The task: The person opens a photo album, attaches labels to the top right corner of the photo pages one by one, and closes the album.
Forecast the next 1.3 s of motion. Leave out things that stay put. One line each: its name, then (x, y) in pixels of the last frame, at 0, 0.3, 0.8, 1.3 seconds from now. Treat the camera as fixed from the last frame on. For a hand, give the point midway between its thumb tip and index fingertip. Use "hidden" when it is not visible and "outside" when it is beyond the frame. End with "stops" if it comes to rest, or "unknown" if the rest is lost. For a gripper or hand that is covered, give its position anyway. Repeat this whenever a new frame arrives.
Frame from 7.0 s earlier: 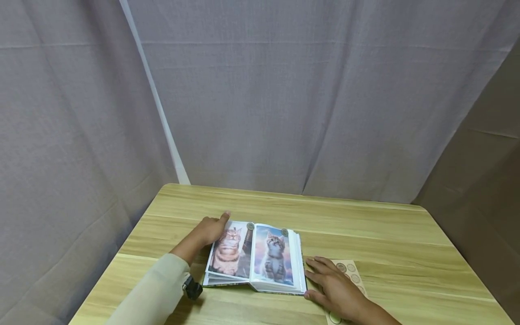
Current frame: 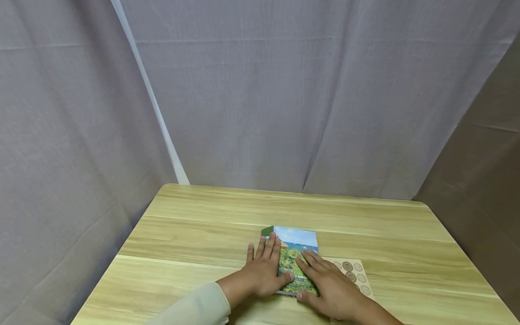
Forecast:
sheet of round sticker labels: (351, 280) (351, 280) (347, 282) (343, 267)
right hand: (305, 273) (313, 274) (336, 274) (335, 262)

